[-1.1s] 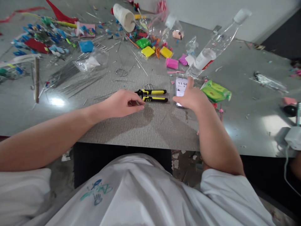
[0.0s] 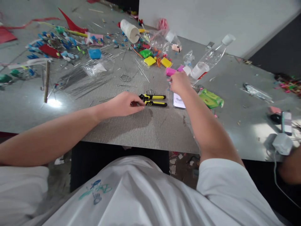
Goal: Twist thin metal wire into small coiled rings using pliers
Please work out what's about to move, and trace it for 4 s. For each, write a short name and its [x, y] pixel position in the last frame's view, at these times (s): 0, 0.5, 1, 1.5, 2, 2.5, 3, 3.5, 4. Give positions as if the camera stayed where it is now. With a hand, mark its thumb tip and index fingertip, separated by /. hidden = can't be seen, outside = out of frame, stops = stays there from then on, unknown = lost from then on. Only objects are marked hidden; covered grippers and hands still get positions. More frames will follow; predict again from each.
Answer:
smartphone: [179, 100] [179, 100] [179, 96] [170, 79] stops
bundle of thin metal wires: hidden hidden hidden hidden hidden hidden hidden [151, 83] [149, 94]
right hand: [172, 83]/[170, 83] [157, 81]/[154, 78] [170, 94]/[183, 80] [163, 76]/[173, 62] [172, 82]/[178, 74] [167, 85]/[171, 82] [169, 81]/[171, 81] [164, 86]/[164, 88] [142, 110]/[145, 109]

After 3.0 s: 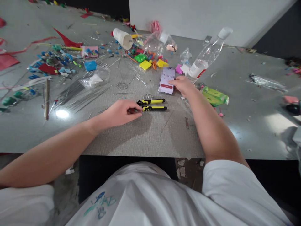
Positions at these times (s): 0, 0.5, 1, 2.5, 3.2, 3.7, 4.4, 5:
bundle of thin metal wires: hidden [147, 88] [146, 99] [154, 98] [152, 94] [151, 90] [150, 88] [149, 87]
single thin metal wire: hidden hidden hidden hidden hidden [104, 91] [105, 80] [89, 67]
left hand: [140, 114]/[142, 113] [144, 115]/[140, 110] [143, 118]/[141, 118] [115, 106]/[114, 107] [99, 96]/[96, 96] [101, 95]/[96, 96] [111, 78]/[106, 79] [112, 70]/[102, 69]
right hand: [167, 82]/[169, 82] [161, 89]/[161, 91] [140, 117]/[144, 115] [148, 109]/[151, 111] [147, 110]/[151, 111] [146, 111]/[150, 113] stops

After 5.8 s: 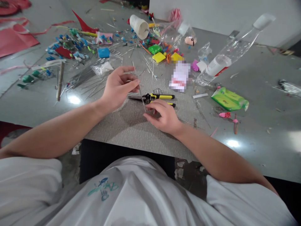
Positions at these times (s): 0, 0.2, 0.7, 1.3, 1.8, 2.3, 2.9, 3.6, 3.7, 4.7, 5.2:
bundle of thin metal wires: [139, 88] [140, 91] [143, 94] [146, 89] [147, 84] [145, 89] [144, 92] [149, 94] [149, 94] [145, 89] [144, 87]
single thin metal wire: hidden hidden hidden [141, 104] [116, 86] hidden hidden [115, 85] stops
left hand: [141, 81]/[134, 69] [140, 84]/[132, 61] [144, 88]/[140, 71] [145, 94]/[142, 72] [119, 81]/[118, 72] [150, 88]/[145, 85] [145, 93]/[145, 75] [149, 104]/[150, 94] [150, 104]/[147, 100] [147, 94]/[144, 92] [148, 92]/[143, 89]
right hand: [144, 113]/[144, 110] [141, 116]/[143, 111] [142, 116]/[145, 112] [148, 108]/[152, 114] [149, 106]/[153, 111] [146, 107]/[152, 113] [142, 114]/[146, 116] [140, 115]/[146, 115] [141, 114]/[146, 114] [146, 109]/[143, 111] [144, 111]/[151, 109]

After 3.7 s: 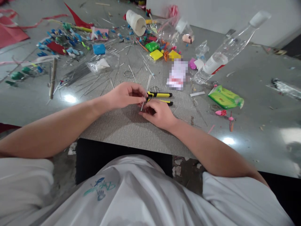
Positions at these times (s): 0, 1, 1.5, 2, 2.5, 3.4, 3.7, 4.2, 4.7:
bundle of thin metal wires: [146, 92] [142, 86] [141, 85] [137, 78] [142, 79] [141, 80] [137, 81] stops
left hand: [147, 102]/[145, 98] [145, 92]/[141, 90] [145, 90]/[140, 87] [142, 83]/[137, 81] [150, 93]/[141, 89] [149, 95]/[144, 92] [141, 91]/[141, 91] [142, 93]/[140, 89] [147, 97]/[143, 92]
right hand: [138, 113]/[144, 112] [143, 107]/[140, 110] [142, 110]/[148, 107] [143, 106]/[149, 113] [140, 106]/[149, 113] [142, 107]/[151, 113] [144, 103]/[148, 109] [148, 103]/[147, 105] [147, 103]/[148, 107]

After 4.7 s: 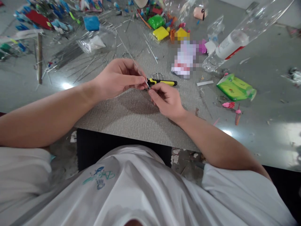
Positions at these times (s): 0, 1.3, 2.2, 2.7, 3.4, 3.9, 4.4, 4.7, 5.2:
left hand: [149, 84]/[144, 78] [150, 85]/[146, 81] [151, 86]/[147, 82] [149, 84]/[146, 81] [149, 87]/[147, 83] stops

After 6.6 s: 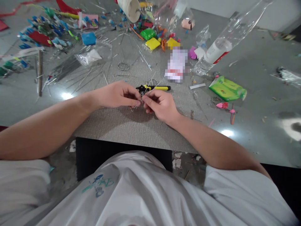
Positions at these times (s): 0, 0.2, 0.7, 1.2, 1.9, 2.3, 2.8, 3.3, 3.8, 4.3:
right hand: [136, 96]/[145, 102] [135, 98]/[144, 103] [138, 95]/[146, 102] [142, 93]/[145, 98] [142, 94]/[143, 98] [142, 91]/[144, 97] [142, 92]/[144, 97] [141, 92]/[144, 98] [140, 94]/[142, 99] [139, 96]/[142, 100]

